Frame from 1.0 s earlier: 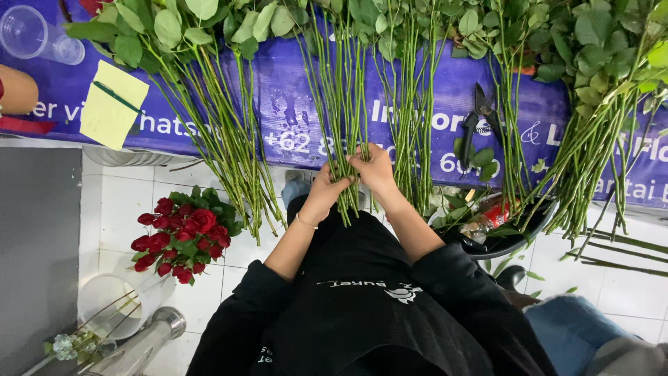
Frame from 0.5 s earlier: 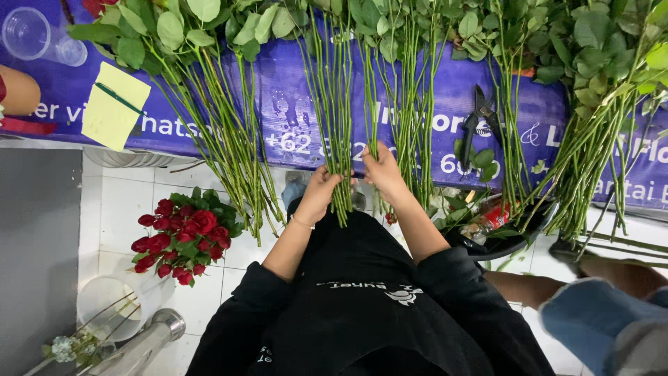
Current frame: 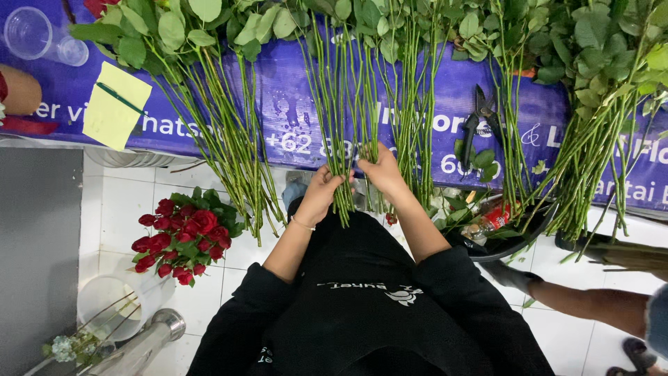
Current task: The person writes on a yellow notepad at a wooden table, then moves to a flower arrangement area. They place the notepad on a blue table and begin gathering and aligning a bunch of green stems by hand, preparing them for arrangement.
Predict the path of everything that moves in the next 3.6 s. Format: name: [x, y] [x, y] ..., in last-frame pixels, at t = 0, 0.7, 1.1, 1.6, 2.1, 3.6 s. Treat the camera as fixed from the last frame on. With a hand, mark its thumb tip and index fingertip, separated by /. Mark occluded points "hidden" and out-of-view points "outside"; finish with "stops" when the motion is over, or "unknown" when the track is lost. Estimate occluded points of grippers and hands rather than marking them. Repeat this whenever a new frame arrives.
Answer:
left hand: [348, 177]/[347, 166] [350, 170]/[348, 175] [351, 167]/[353, 170] [345, 171]/[349, 172] [346, 170]/[351, 171] [335, 154]/[340, 154]
right hand: [366, 162]/[368, 152] [358, 159]/[363, 150] [351, 156]/[360, 148] [346, 157]/[357, 147] [358, 153]/[364, 151] [350, 162]/[357, 153]

